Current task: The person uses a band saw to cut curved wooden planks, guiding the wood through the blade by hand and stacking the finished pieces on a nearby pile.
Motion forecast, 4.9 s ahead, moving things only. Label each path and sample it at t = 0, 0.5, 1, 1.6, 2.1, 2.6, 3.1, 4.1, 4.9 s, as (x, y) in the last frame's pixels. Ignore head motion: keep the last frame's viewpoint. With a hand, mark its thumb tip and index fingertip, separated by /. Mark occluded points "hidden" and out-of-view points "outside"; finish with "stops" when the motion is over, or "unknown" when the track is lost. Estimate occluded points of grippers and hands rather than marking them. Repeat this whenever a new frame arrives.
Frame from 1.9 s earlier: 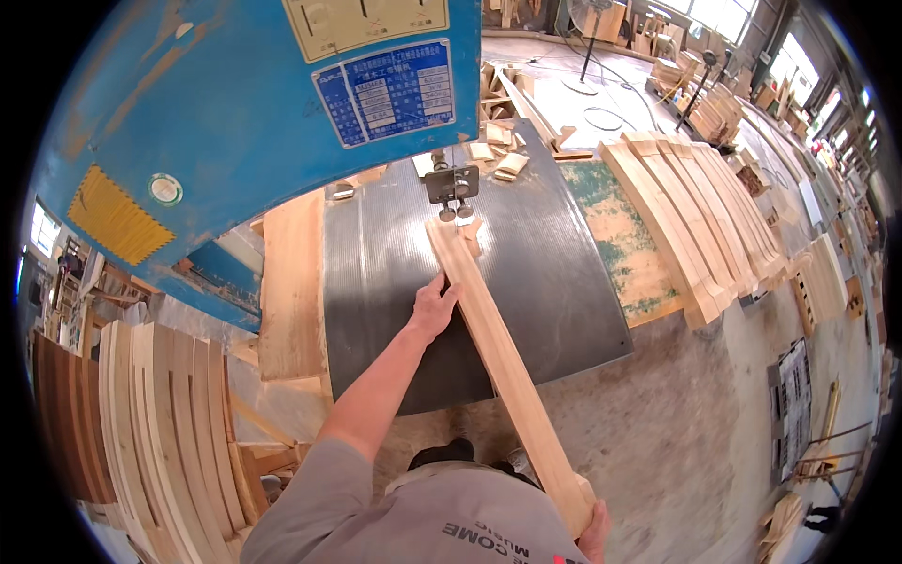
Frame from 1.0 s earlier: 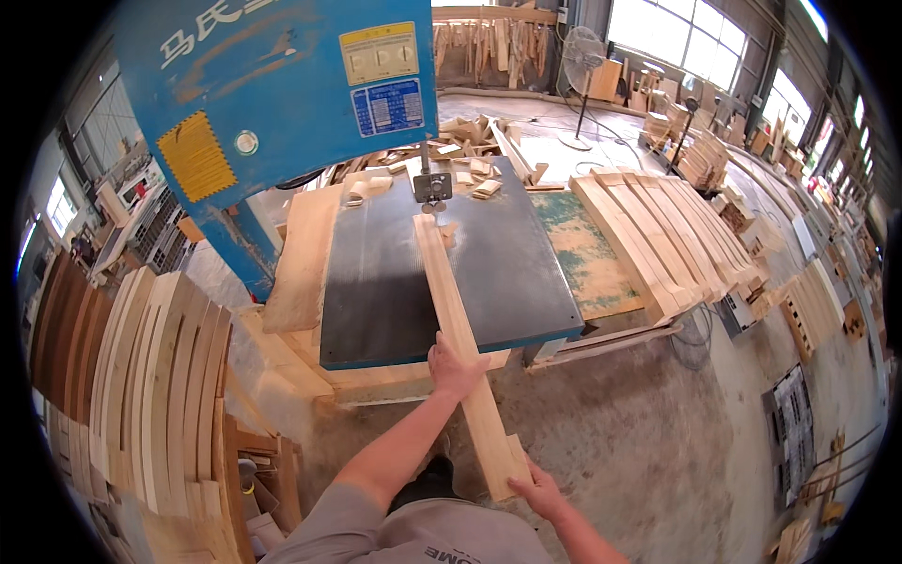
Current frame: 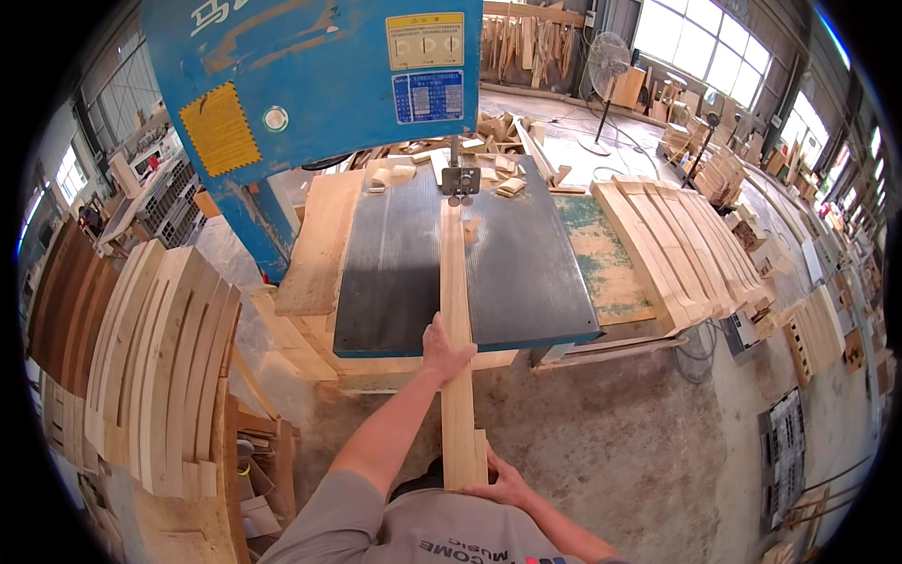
long pale curved wooden plank: (455, 340) (454, 332) (454, 316) (454, 297) (454, 277) (453, 274) (453, 271) (449, 253) (478, 369)
left hand: (471, 348)/(436, 313) (470, 343)/(435, 307) (469, 327)/(438, 294) (470, 306)/(436, 275) (470, 288)/(436, 260) (472, 343)/(435, 306) (471, 334)/(438, 298) (465, 305)/(436, 273) (492, 409)/(482, 399)
right hand: (466, 488)/(486, 440) (466, 481)/(484, 434) (465, 465)/(483, 417) (464, 438)/(480, 395) (466, 410)/(479, 371) (463, 414)/(481, 376) (462, 406)/(480, 369) (456, 367)/(471, 340) (552, 499)/(550, 472)

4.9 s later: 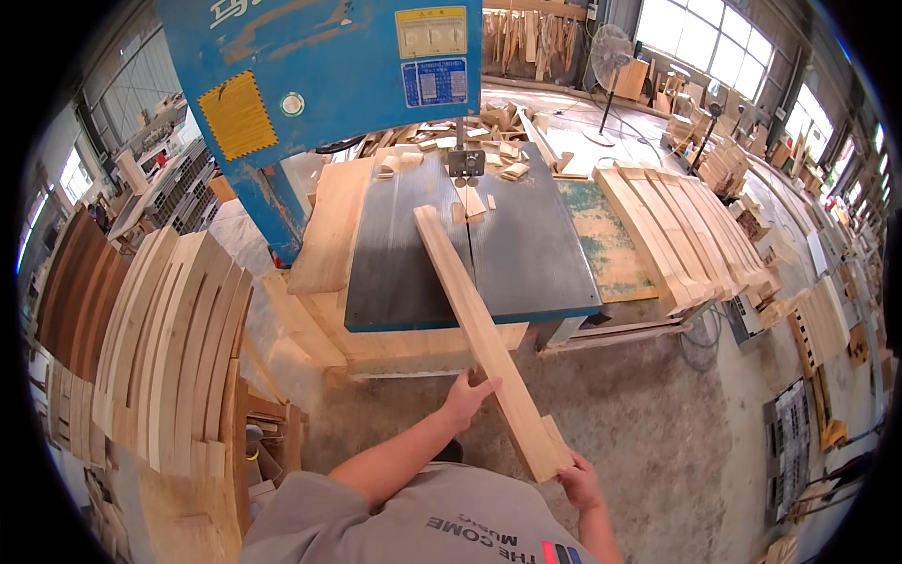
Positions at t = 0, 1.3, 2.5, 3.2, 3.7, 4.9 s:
long pale curved wooden plank: (485, 341) (547, 348) (555, 299) (552, 300) (538, 307) (519, 270)
left hand: (498, 379)/(489, 372) (515, 292)/(498, 296) (513, 255)/(496, 263) (511, 250)/(494, 260) (499, 243)/(490, 256) (519, 409)/(521, 408)
right hand: (558, 473)/(556, 446) (647, 485)/(622, 481) (675, 390)/(650, 398) (670, 393)/(645, 399) (636, 420)/(612, 422) (548, 398)/(534, 410)

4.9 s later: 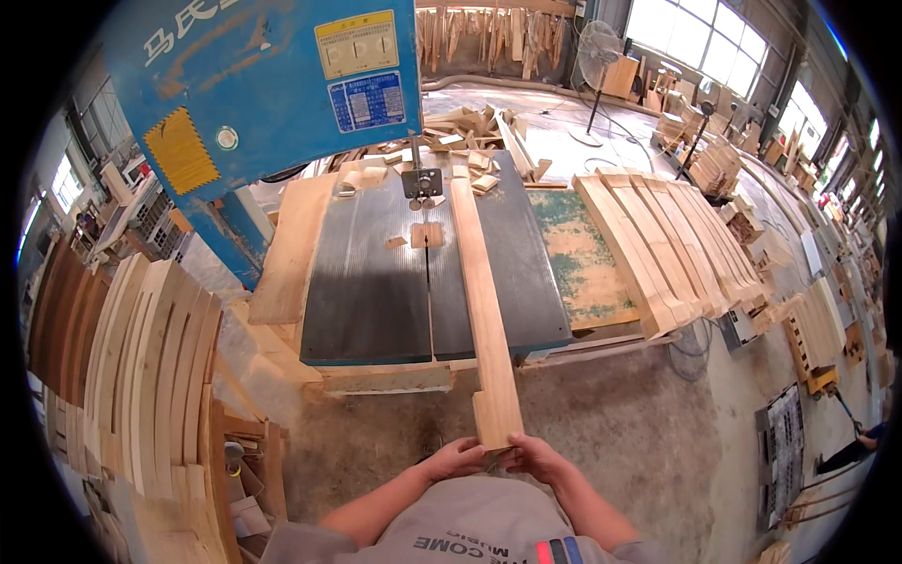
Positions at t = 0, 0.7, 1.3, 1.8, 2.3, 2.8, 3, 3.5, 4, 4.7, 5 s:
long pale curved wooden plank: (482, 299) (413, 371) (391, 363) (392, 348) (396, 347) (403, 346) (408, 344) (423, 345) (422, 358) (438, 355) (453, 350)
left hand: (480, 447)/(485, 442) (314, 502)/(324, 487) (276, 486)/(300, 477) (294, 492)/(314, 484) (309, 499)/(327, 489) (321, 504)/(339, 493) (334, 509)/(351, 498) (373, 519)/(384, 506) (399, 516)/(392, 508) (428, 488)/(435, 482) (453, 479)/(459, 475)
right hand: (511, 436)/(498, 446) (482, 343)/(481, 351) (471, 256)/(471, 256) (453, 240)/(454, 245) (450, 238)/(450, 240) (450, 235)/(449, 238) (449, 231)/(448, 234) (447, 223)/(445, 225) (451, 250)/(454, 251) (459, 491)/(459, 442) (481, 482)/(482, 437)

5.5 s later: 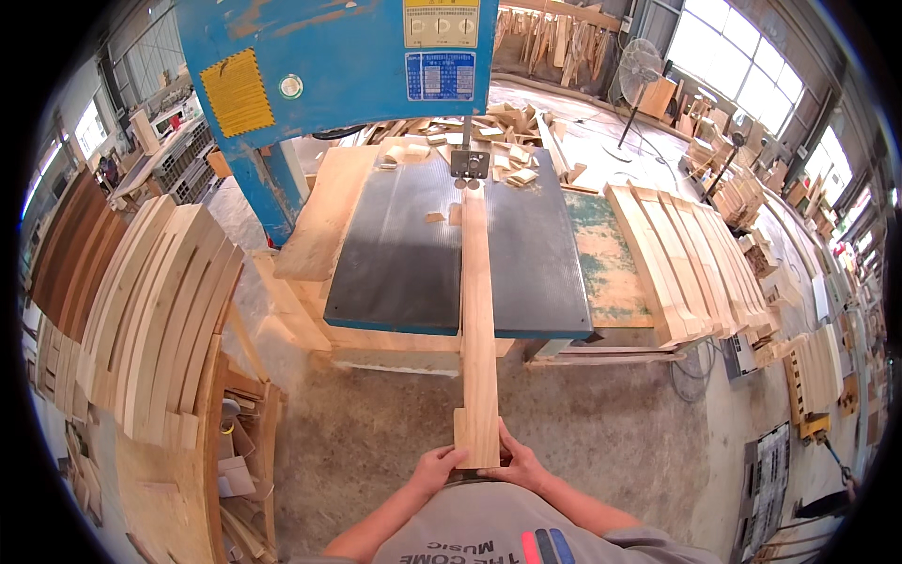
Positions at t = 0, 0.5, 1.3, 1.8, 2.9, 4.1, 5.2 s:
long pale curved wooden plank: (478, 321) (477, 307) (478, 283) (477, 266) (478, 262) (477, 241) (500, 270)
left hand: (462, 450)/(465, 450) (458, 435)/(464, 434) (457, 396)/(462, 401) (456, 369)/(462, 377) (472, 393)/(451, 340) (479, 359)/(465, 311) (477, 400)/(483, 352)
right hand: (482, 472)/(503, 416) (478, 457)/(498, 400) (476, 420)/(494, 367) (475, 394)/(490, 338) (477, 396)/(493, 334) (473, 359)/(477, 304) (518, 386)/(519, 373)

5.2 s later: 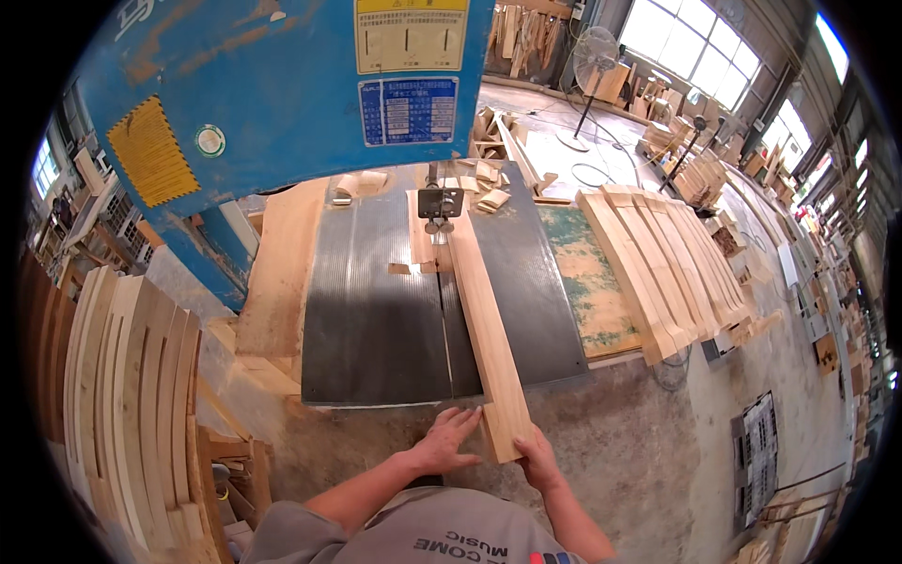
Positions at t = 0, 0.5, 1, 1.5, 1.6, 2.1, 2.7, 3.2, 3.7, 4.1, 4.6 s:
long pale curved wooden plank: (482, 317) (536, 419) (553, 493) (515, 473) (495, 455) (466, 401) (426, 373) (409, 366) (392, 384) (386, 367) (381, 362)
left hand: (479, 462)/(476, 411) (526, 442)/(513, 430) (536, 447)/(538, 451) (488, 440)/(492, 440) (478, 437)/(479, 435) (328, 318)/(303, 310) (236, 380)/(238, 384) (260, 482)/(272, 476) (267, 527)/(281, 518) (264, 497)/(277, 495) (257, 491)/(271, 489)
right hand: (518, 441)/(515, 421) (588, 544)/(587, 525) outside/(590, 560) (599, 539)/(592, 540) (596, 529)/(590, 528) (623, 451)/(619, 445) (563, 344)/(568, 328) (503, 265)/(506, 270) (473, 267)/(471, 269) (465, 254)/(467, 257) (462, 254)/(464, 257)

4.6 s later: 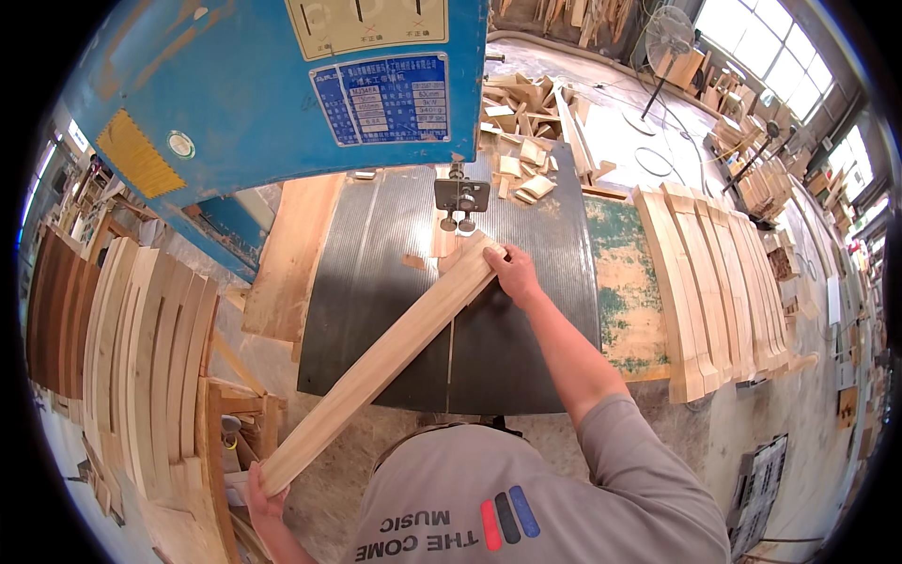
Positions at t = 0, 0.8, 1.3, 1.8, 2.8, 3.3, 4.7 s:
long pale curved wooden plank: (383, 360) (381, 358) (386, 359) (397, 366) (455, 371) (455, 369) (382, 496)
left hand: (251, 463)/(265, 461) (247, 463)/(262, 460) (252, 465)/(266, 463) (278, 491)/(292, 487) (402, 544)/(413, 534) (435, 542)/(420, 535) outside
right hand: (489, 250)/(493, 251) (486, 251)/(488, 250) (486, 248)/(488, 249) (487, 239)/(489, 240) (480, 217)/(479, 215) (474, 209)/(475, 209) (491, 332)/(496, 323)

